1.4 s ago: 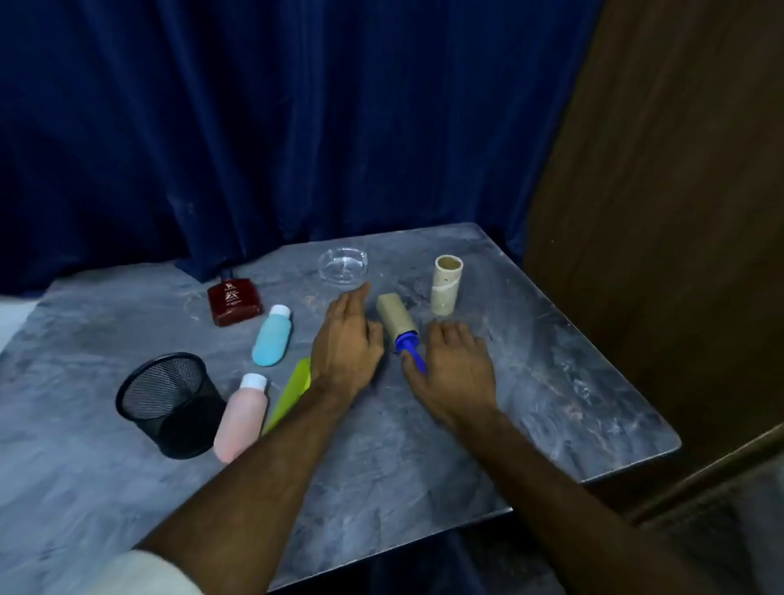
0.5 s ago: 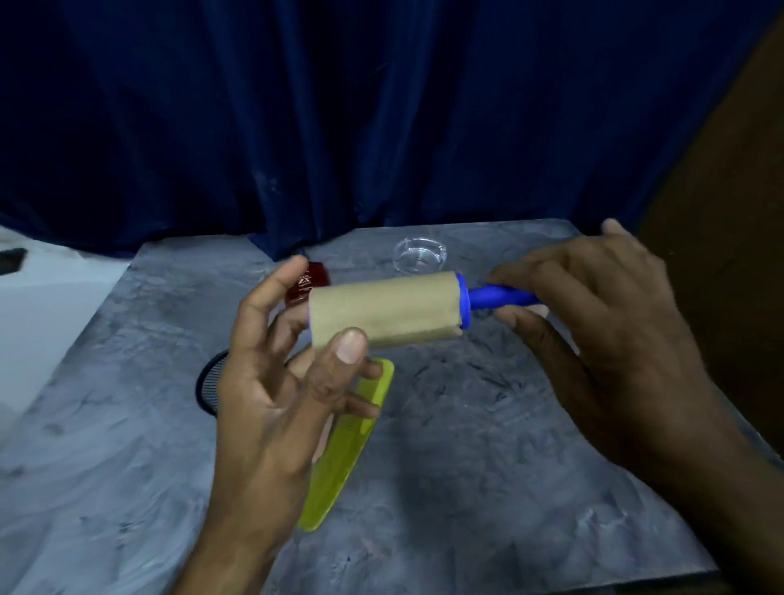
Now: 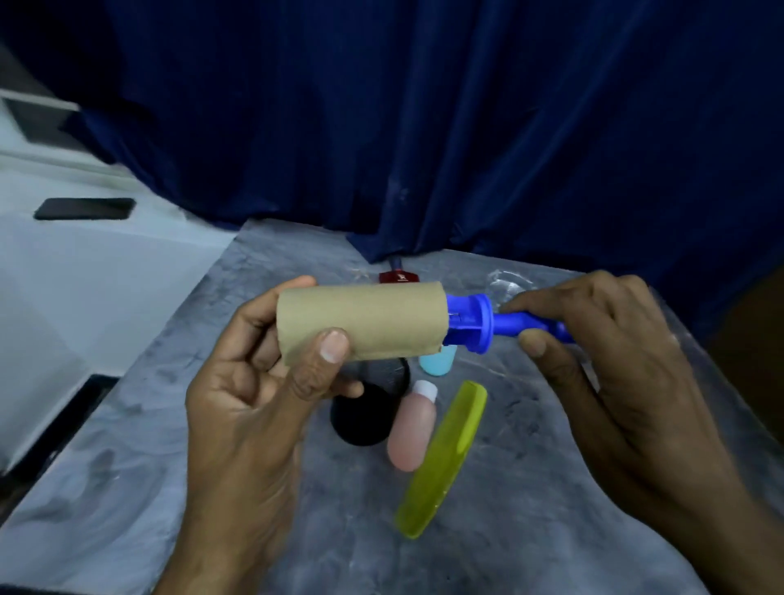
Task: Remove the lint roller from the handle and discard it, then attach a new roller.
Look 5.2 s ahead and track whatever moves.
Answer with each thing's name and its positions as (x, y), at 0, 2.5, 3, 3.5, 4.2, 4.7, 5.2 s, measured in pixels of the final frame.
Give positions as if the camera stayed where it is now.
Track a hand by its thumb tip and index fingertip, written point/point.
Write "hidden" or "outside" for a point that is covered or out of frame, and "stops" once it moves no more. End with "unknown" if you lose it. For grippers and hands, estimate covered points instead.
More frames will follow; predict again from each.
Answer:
blue lint roller handle: (488, 323) hidden hidden outside outside outside (757, 393)
plain brown roll: (363, 320) outside outside hidden hidden hidden hidden
beige roll with white stripe: (648, 358) (648, 358) (648, 358) (648, 358) (632, 341) (627, 346) (620, 354)

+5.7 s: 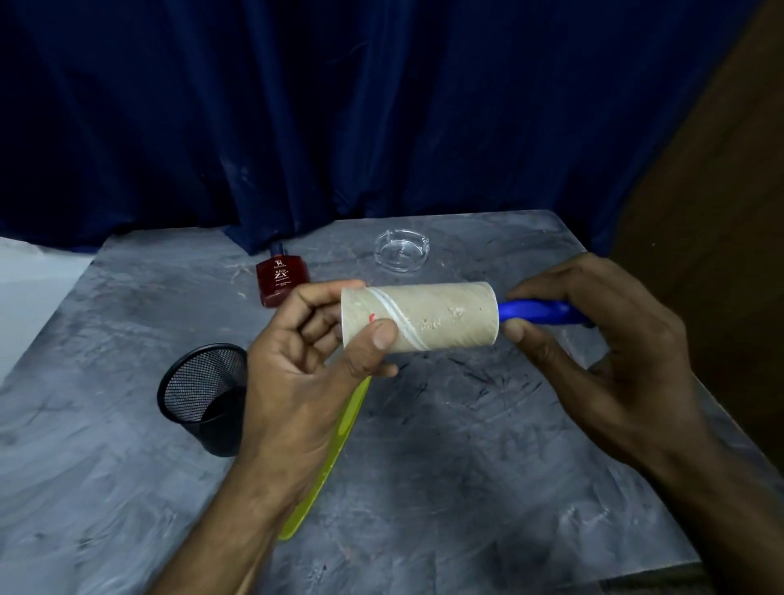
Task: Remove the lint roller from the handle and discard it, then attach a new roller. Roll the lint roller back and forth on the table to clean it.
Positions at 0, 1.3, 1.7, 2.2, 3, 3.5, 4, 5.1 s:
blue lint roller handle: (510, 312) (458, 334) (442, 344) (567, 329) (544, 328) (414, 346) (480, 329) (571, 324)
beige roll with white stripe: (420, 317) (424, 318) (425, 315) (556, 300) (532, 300) (397, 318) (465, 299) (562, 295)
left hand: (392, 321)/(362, 284) (463, 461)/(431, 400) (461, 458)/(430, 402) (464, 458)/(430, 393) (460, 458)/(426, 393) (450, 461)/(425, 399) (454, 460)/(427, 397) (450, 462)/(418, 399)
right hand: (512, 324)/(514, 305) (487, 355)/(493, 335) (451, 377)/(465, 342) (568, 345)/(589, 342) (541, 347)/(561, 336) (420, 384)/(438, 361) (484, 347)/(498, 330) (568, 342)/(585, 344)

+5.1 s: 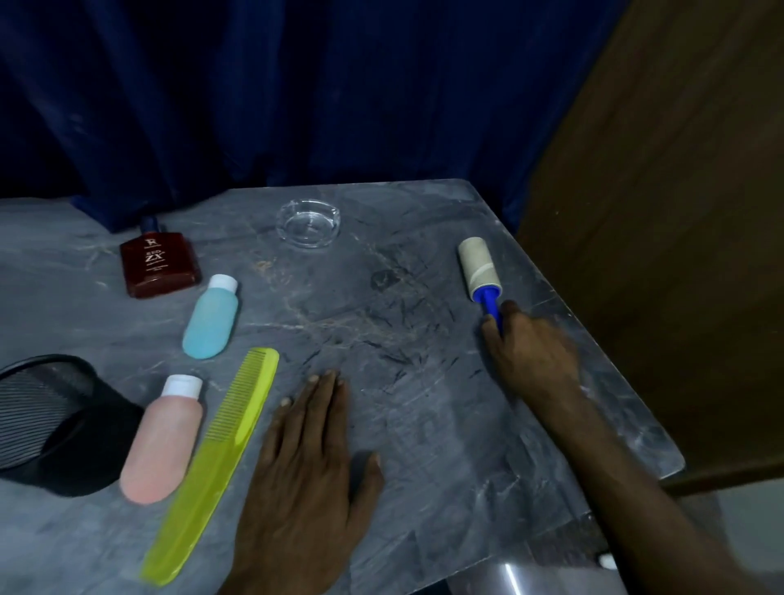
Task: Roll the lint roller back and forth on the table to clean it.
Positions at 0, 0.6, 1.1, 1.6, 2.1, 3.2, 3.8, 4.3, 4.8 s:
blue lint roller handle: (488, 296) (333, 315) (319, 318) (449, 290) (517, 293) (364, 299) (322, 309) (445, 288) (528, 294)
beige roll with white stripe: (479, 266) (316, 282) (299, 285) (437, 260) (510, 263) (349, 267) (305, 276) (435, 258) (521, 266)
left hand: (367, 455)/(331, 390) (368, 470)/(328, 402) stops
right hand: (485, 315)/(501, 315) (337, 345)/(355, 325) (323, 345)/(341, 325) (450, 306)/(467, 308) (515, 311)/(529, 322) (370, 332)/(388, 318) (330, 342)/(351, 333) (447, 312)/(463, 319) (527, 315)/(541, 335)

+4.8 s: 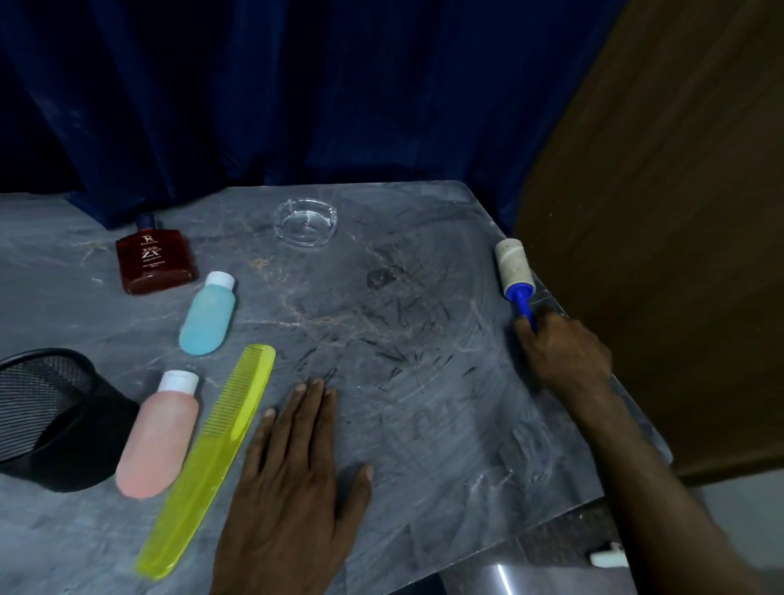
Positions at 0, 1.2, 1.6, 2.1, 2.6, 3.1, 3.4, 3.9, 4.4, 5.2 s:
blue lint roller handle: (519, 293) (384, 291) (327, 304) (320, 305) (430, 285) (508, 290) (521, 291) (444, 289) (409, 291) (387, 294)
beige roll with white stripe: (513, 265) (370, 261) (310, 274) (301, 274) (421, 256) (502, 261) (515, 263) (432, 259) (398, 262) (374, 264)
right hand: (518, 314)/(533, 333) (388, 315)/(405, 308) (332, 334)/(349, 322) (323, 337)/(342, 326) (431, 304)/(447, 310) (502, 309)/(516, 325) (515, 312)/(529, 326) (444, 317)/(462, 315) (409, 320)/(427, 322) (379, 326)/(411, 344)

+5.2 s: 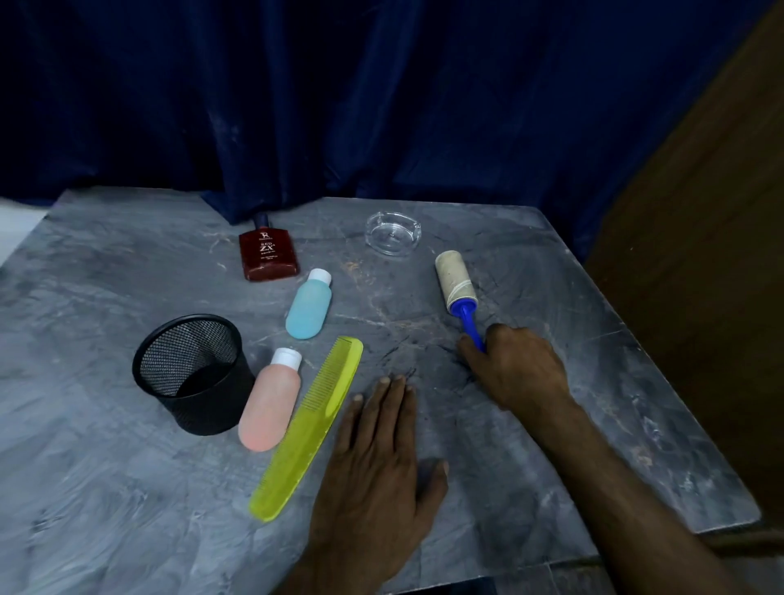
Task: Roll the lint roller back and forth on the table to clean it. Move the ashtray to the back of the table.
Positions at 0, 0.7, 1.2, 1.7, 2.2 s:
clear glass ashtray: (392, 233) (392, 233) (392, 233) (392, 234) (389, 214)
left hand: (436, 468)/(402, 397) (450, 427)/(416, 358) (393, 201)/(382, 183) (368, 228)/(353, 219) (368, 220)/(357, 209)
right hand: (459, 335)/(487, 356) (442, 303)/(481, 305) (443, 219)/(451, 218) (414, 226)/(427, 213) (417, 208)/(427, 202)

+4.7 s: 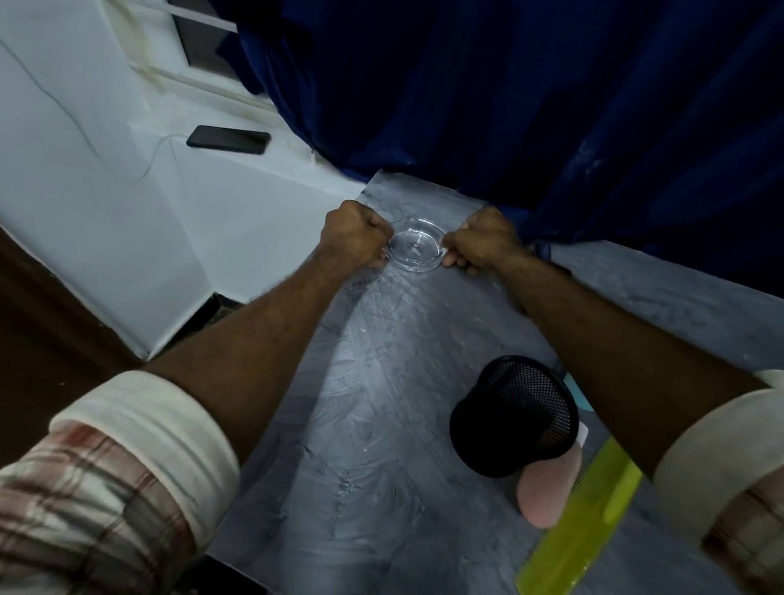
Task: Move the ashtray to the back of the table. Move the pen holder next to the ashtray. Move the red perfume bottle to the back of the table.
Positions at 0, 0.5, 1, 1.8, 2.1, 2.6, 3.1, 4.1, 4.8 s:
black mesh pen holder: (514, 415) (514, 415) (510, 411) (395, 279) (393, 284) stops
red perfume bottle: (550, 261) (550, 261) (550, 261) (550, 261) (550, 261) (550, 261) (550, 261) (531, 260) (501, 242)
left hand: (386, 237)/(388, 239) (432, 398)/(450, 336) (520, 470)/(490, 371) (413, 309)/(389, 258) (407, 317)/(384, 265) (412, 330)/(378, 266) (533, 326)/(545, 286) (524, 299)/(510, 244) (502, 292)/(480, 233)
right hand: (446, 243)/(450, 257) (596, 384)/(575, 348) (561, 453)/(555, 400) (417, 304)/(422, 265) (417, 309)/(420, 272) (416, 318)/(420, 277) (574, 290)/(591, 286) (530, 280)/(539, 253) (506, 258)/(519, 230)

